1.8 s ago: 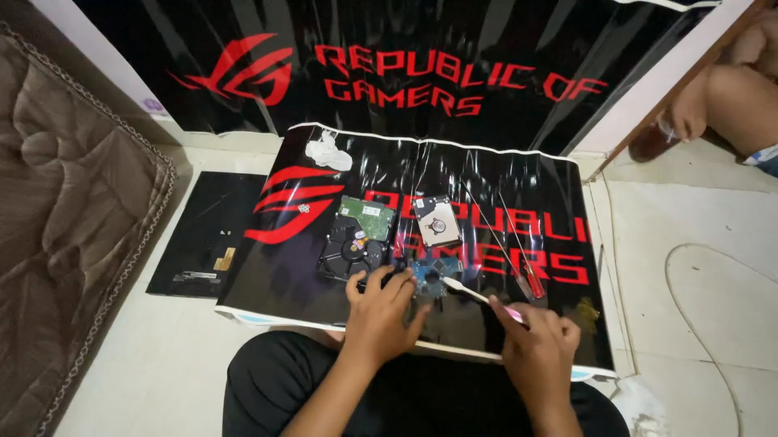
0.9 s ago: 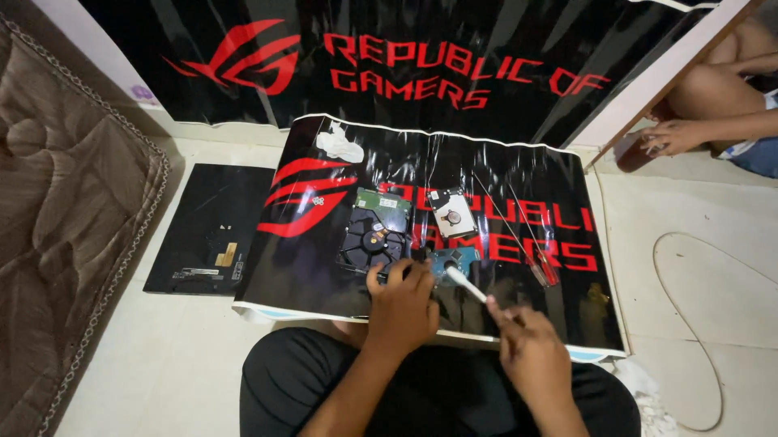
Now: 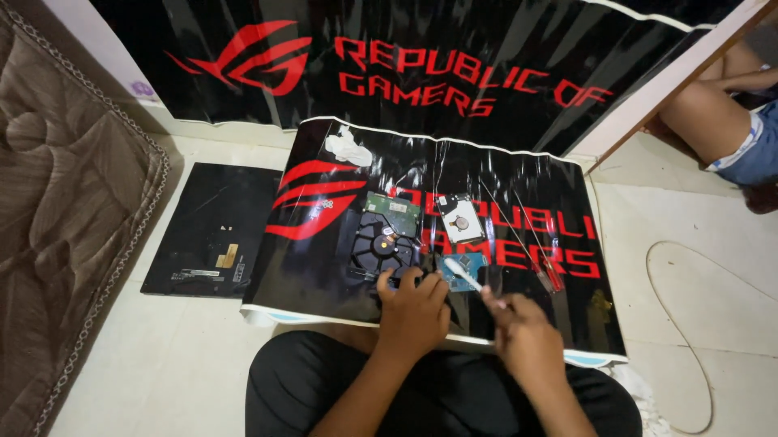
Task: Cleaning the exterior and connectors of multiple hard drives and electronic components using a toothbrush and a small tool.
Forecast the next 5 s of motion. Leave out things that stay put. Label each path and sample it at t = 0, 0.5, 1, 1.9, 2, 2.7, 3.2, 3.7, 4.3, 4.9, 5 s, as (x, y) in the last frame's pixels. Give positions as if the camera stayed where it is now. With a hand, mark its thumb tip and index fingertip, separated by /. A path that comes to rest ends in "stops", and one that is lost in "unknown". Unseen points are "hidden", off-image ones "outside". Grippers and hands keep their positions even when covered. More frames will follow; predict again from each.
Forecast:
pink and white toothbrush: (479, 288) (478, 283) (484, 205) (511, 220) (528, 220) (621, 254) (618, 253) (602, 222) (609, 235) (568, 245) (574, 243)
small laptop hard drive: (461, 220) (461, 220) (463, 221) (483, 243) (494, 244) (517, 261) (518, 263) (511, 260) (506, 258) (503, 249) (502, 250)
white insulating sheet with hole: (462, 222) (462, 222) (464, 224) (488, 241) (499, 241) (524, 254) (527, 256) (520, 251) (516, 247) (511, 237) (511, 238)
blue circuit board: (461, 272) (460, 271) (455, 272) (478, 279) stops
left hand: (443, 302)/(443, 281) (449, 295)/(441, 287) (446, 295)/(440, 281) (454, 275)/(439, 247) (459, 258)/(446, 226) (483, 277)/(492, 259) (484, 281)/(491, 259) (478, 281)/(486, 260) (474, 278)/(481, 257) (478, 283)/(474, 249) (477, 282)/(476, 249)
right hand: (508, 326)/(486, 291) (500, 312)/(486, 286) (455, 248)/(491, 229) (512, 271)/(508, 218) (524, 272)/(516, 212) (552, 277)/(567, 281) (566, 273)/(566, 253) (557, 257)/(552, 240) (553, 264)/(560, 245) (529, 253)/(543, 239) (529, 252)/(538, 240)

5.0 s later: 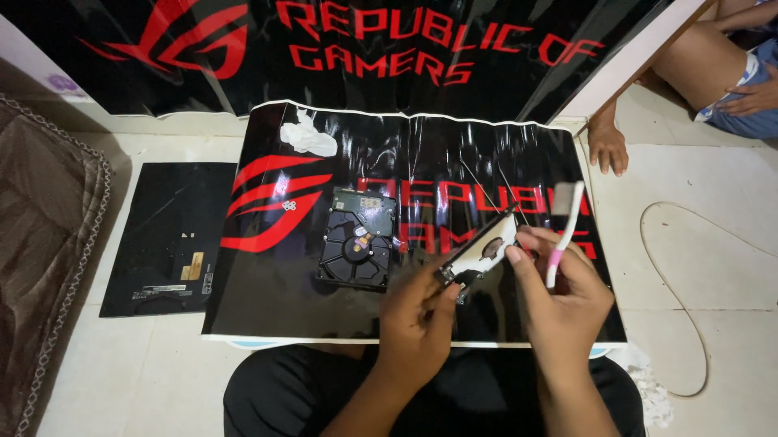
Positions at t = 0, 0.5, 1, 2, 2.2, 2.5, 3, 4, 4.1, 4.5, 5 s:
pink and white toothbrush: (564, 239) (541, 225) (540, 224) (617, 190) (560, 177) (495, 160) (562, 219) (555, 246) (540, 266) (520, 286) (489, 283)
small laptop hard drive: (481, 252) (480, 240) (480, 239) (448, 231) (453, 235) (458, 236) (452, 241) (448, 254) stops
white insulating sheet with hole: (489, 249) hidden hidden (558, 197) (506, 184) (432, 188) stops
left hand: (454, 293)/(451, 256) (441, 273)/(453, 243) (437, 271)/(450, 240) (418, 253)/(415, 226) (423, 256)/(418, 228) (423, 258)/(421, 230) (425, 262)/(425, 234) (456, 303)/(424, 228) (454, 299)/(422, 230) stops
right hand: (513, 253)/(522, 237) (497, 245)/(502, 231) (497, 244)/(501, 229) (564, 213)/(570, 220) (526, 204)/(533, 202) (477, 191)/(478, 180) (511, 253)/(509, 237) (535, 270)/(507, 253) (550, 283)/(516, 268) (532, 299)/(526, 289) (515, 296)/(510, 286)

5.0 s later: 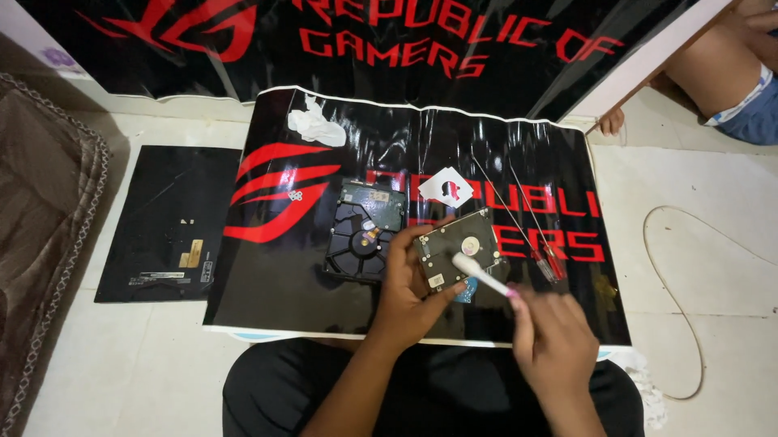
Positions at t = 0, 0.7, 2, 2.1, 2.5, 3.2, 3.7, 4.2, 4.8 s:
pink and white toothbrush: (496, 284) (527, 264) (485, 204) (481, 205) (476, 205) (557, 233) (508, 260) (504, 258) (511, 241)
small laptop hard drive: (458, 250) (450, 246) (456, 225) stops
left hand: (460, 295)/(431, 231) (454, 288)/(423, 227) (406, 275)/(333, 212) (409, 275)/(334, 210) (399, 266)/(336, 206) (400, 265)/(336, 210) (416, 271)/(339, 213) (473, 301)/(455, 252) (483, 294)/(448, 251)
right hand: (522, 298)/(517, 289) (547, 280)/(545, 281) (483, 255)/(481, 211) (479, 258)/(478, 211) (476, 255)/(473, 206) (538, 261)/(551, 250) (531, 284)/(526, 267) (529, 289)/(525, 269) (530, 268)/(522, 255)

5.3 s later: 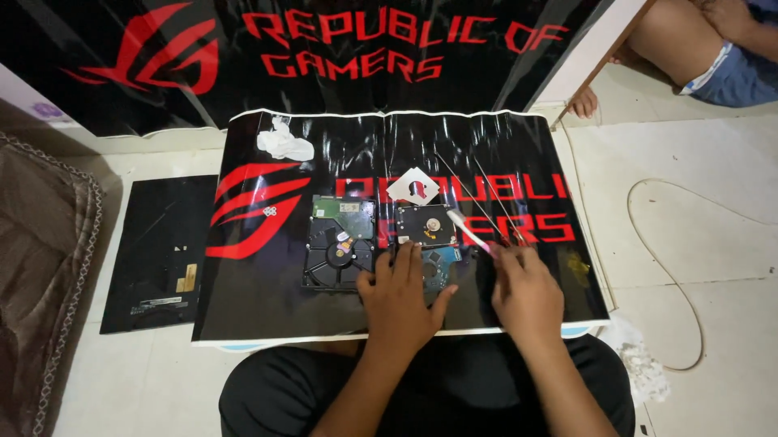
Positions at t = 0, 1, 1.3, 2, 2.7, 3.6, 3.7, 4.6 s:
pink and white toothbrush: (478, 242) (490, 240) (481, 240) (487, 243) (459, 204) (491, 253) stops
small laptop hard drive: (425, 226) (426, 223) (437, 221) (431, 245) (440, 259) (415, 233) (417, 232) (407, 232)
long red-handled screwdriver: (504, 216) (504, 216) (504, 216) (504, 216) (504, 216) (503, 211) (504, 211) (520, 272)
left hand: (456, 287)/(417, 247) (437, 259)/(417, 228) (438, 245)/(424, 198) (393, 231)/(444, 213) (395, 237)/(453, 215) (364, 220)/(425, 205) (366, 220)/(423, 203) (365, 220)/(418, 201)
right hand: (501, 269)/(495, 255) (508, 270)/(499, 257) (499, 269)/(494, 251) (498, 268)/(498, 248) (487, 268)/(495, 248) (524, 248)/(533, 233) (524, 244)/(532, 234) (566, 307)/(563, 295)

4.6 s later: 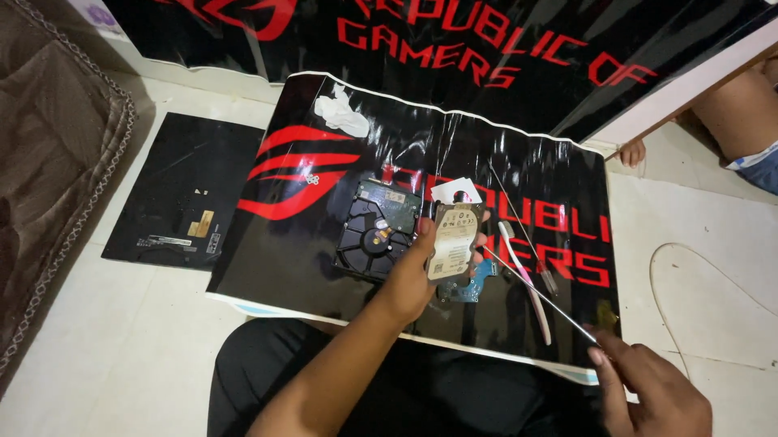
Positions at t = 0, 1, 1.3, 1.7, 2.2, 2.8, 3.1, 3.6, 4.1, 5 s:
small laptop hard drive: (453, 240) (462, 242) (467, 245) (471, 247) (481, 255) (482, 220) (470, 227) stops
long red-handled screwdriver: (559, 311) (563, 313) (562, 314) (564, 317) (562, 318) (602, 271) (576, 238) (522, 211) (517, 213) (508, 220)
left hand: (424, 218)/(477, 213) (442, 249)/(468, 229) (446, 254)/(469, 251) (450, 263)/(475, 264) (467, 267)/(482, 262) (472, 232)/(479, 208) (457, 233)/(471, 200) (478, 235)/(479, 235) (476, 235)/(476, 237) (466, 244)/(473, 228)
right hand: (600, 359)/(598, 346) (594, 356)/(578, 334) (597, 327)/(547, 323) (591, 332)/(555, 325) (613, 356)/(589, 312) (633, 299)/(643, 284) (602, 251)/(626, 235) (533, 211)/(580, 185) (518, 215)/(556, 195) (524, 219)/(531, 205)

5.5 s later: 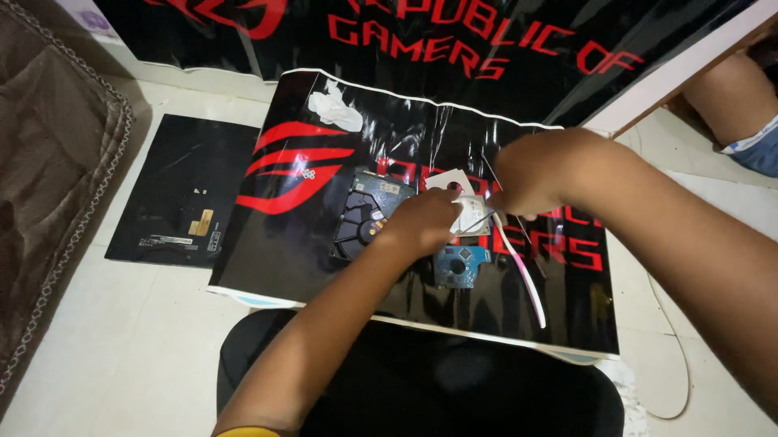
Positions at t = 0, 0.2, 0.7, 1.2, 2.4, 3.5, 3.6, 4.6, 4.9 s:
long red-handled screwdriver: (495, 211) (492, 213) (490, 213) (491, 213) (490, 214) (483, 205) (483, 204) (484, 212) (477, 216)
left hand: (452, 245)/(452, 216) (451, 241)/(452, 213) (449, 241)/(455, 211) (445, 242)/(446, 215) (445, 245)/(449, 215) (449, 233)/(449, 214) (448, 235)/(448, 214) (441, 225)/(446, 215) (441, 222)/(448, 213)
right hand: (499, 203)/(532, 219) (507, 207)/(526, 230) (508, 208)/(524, 212) (509, 206)/(525, 204) (497, 214)/(533, 197) (499, 199)/(510, 209) (498, 197)/(508, 208) (520, 197)/(522, 196) (520, 203)/(503, 199)

